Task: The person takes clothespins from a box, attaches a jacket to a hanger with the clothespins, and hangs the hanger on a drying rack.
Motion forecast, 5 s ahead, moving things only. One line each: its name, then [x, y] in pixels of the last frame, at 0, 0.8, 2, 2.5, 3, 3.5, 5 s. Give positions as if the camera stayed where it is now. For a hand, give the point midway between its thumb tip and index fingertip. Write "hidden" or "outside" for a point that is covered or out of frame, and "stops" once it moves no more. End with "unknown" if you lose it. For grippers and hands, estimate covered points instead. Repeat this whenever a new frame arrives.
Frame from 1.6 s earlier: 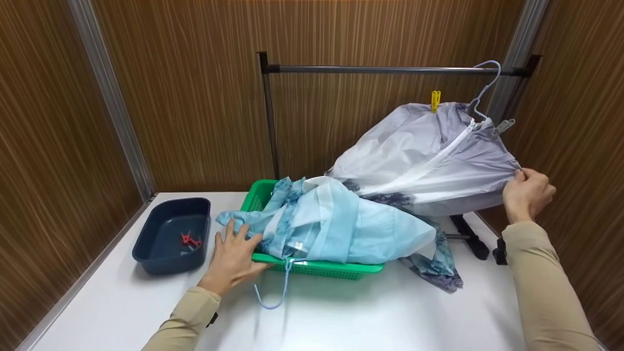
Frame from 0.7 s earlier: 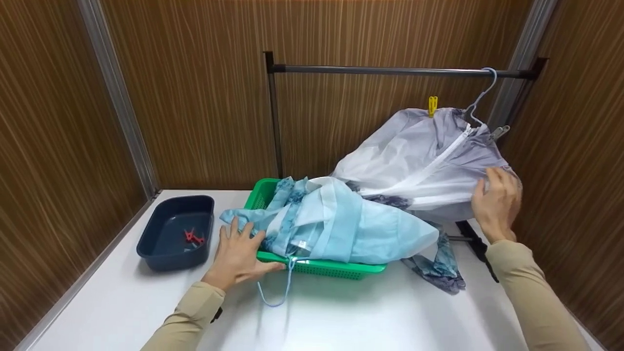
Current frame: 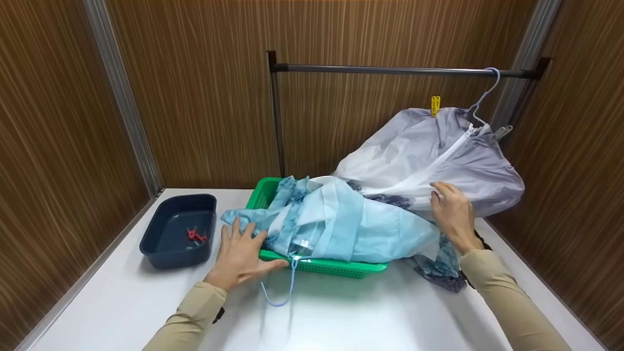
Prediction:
light blue jacket on a hanger: [343, 225] [341, 225] [333, 221] [328, 211] stops
left hand: [281, 244] [268, 234] [272, 199] [276, 176] [285, 177] [290, 174] [283, 169]
right hand: [436, 185] [375, 227] [386, 225] [388, 180] [374, 169] [381, 162] [392, 196]

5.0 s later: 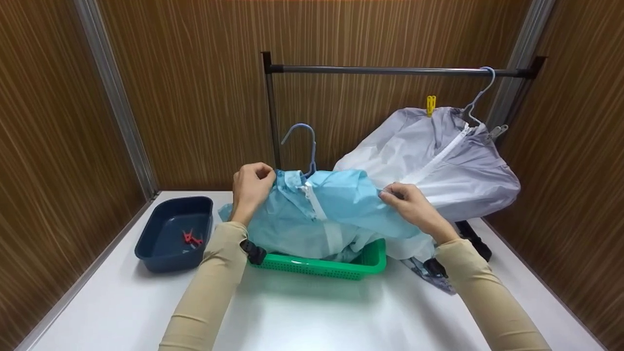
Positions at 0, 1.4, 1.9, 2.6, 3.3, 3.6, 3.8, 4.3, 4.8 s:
left hand: [279, 171] [269, 180] [268, 179] [235, 188] [201, 219] [199, 234] [202, 235] [204, 236] [195, 241]
right hand: [389, 196] [398, 184] [405, 184] stops

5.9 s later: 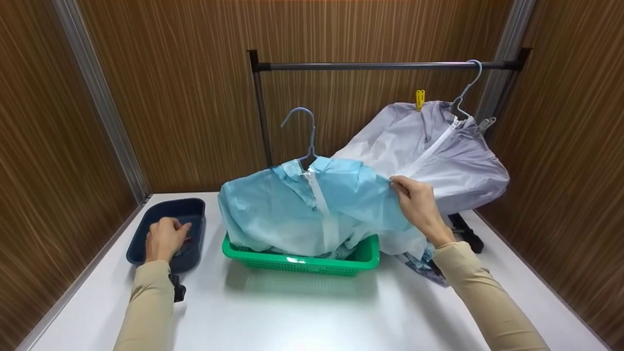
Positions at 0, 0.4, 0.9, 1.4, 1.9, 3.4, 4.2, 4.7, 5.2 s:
red clothespin: [182, 231] [176, 225] [180, 216] [191, 204] [206, 187] [271, 167] [310, 161] [343, 161] [352, 169]
left hand: [192, 227] [190, 218] [189, 213] [195, 191] [210, 178] [275, 165] [316, 159] [350, 156] [359, 166]

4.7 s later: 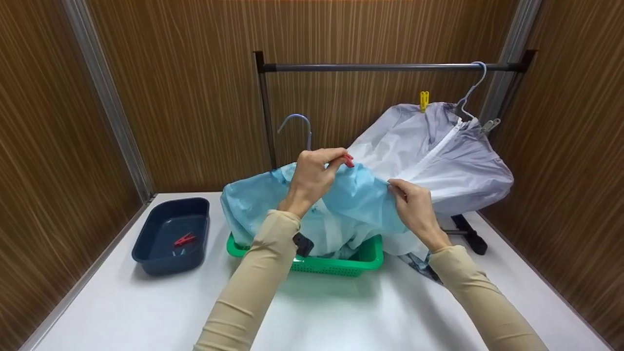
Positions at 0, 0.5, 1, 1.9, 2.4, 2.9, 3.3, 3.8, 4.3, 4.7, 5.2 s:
red clothespin: [347, 161] [356, 170] [357, 174] [362, 168] stops
left hand: [354, 157] [363, 167] [361, 172] [353, 165] [334, 176] [321, 190] [293, 202] [270, 211] [248, 214] [227, 213] [204, 215]

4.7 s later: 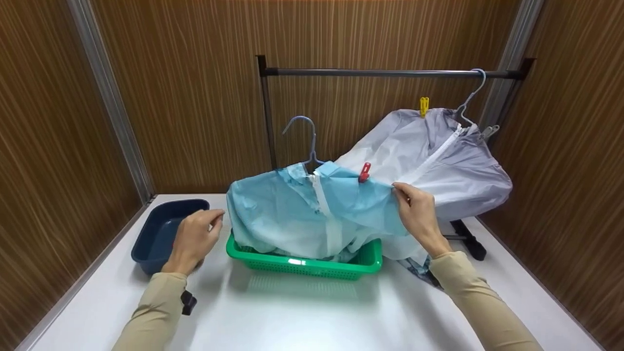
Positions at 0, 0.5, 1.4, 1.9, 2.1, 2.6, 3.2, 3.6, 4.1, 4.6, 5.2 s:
red clothespin: hidden hidden [188, 238] [188, 246] [187, 246] [179, 225] [179, 208] [188, 203] [203, 199] [215, 184] [235, 172]
left hand: [228, 214] [205, 215] [191, 239] [189, 244] [190, 242] [187, 222] [190, 201] [201, 198] [211, 191] [222, 180] [241, 171]

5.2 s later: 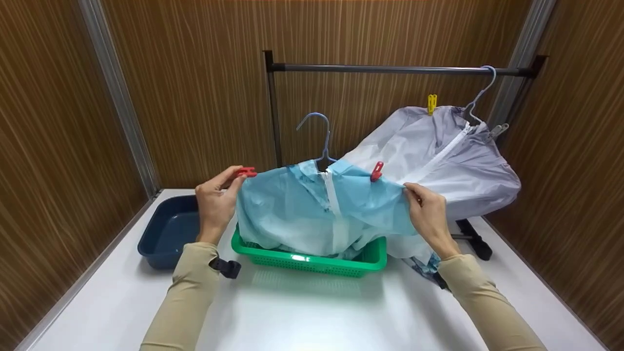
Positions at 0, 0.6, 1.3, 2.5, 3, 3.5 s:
light blue jacket on a hanger: [334, 208] [333, 209] [333, 209] [340, 202] [348, 197] [362, 186]
red clothespin: [376, 172] [374, 172] [374, 171] [388, 164] [403, 156] [431, 146]
red clothespin: [246, 173] [270, 164] [284, 167] [297, 150] [313, 132] [348, 107]
left hand: [250, 170] [272, 159] [287, 160] [280, 180] [270, 222] [268, 247]
right hand: [409, 185] [407, 185] [407, 185] [420, 180] [432, 175] [455, 169]

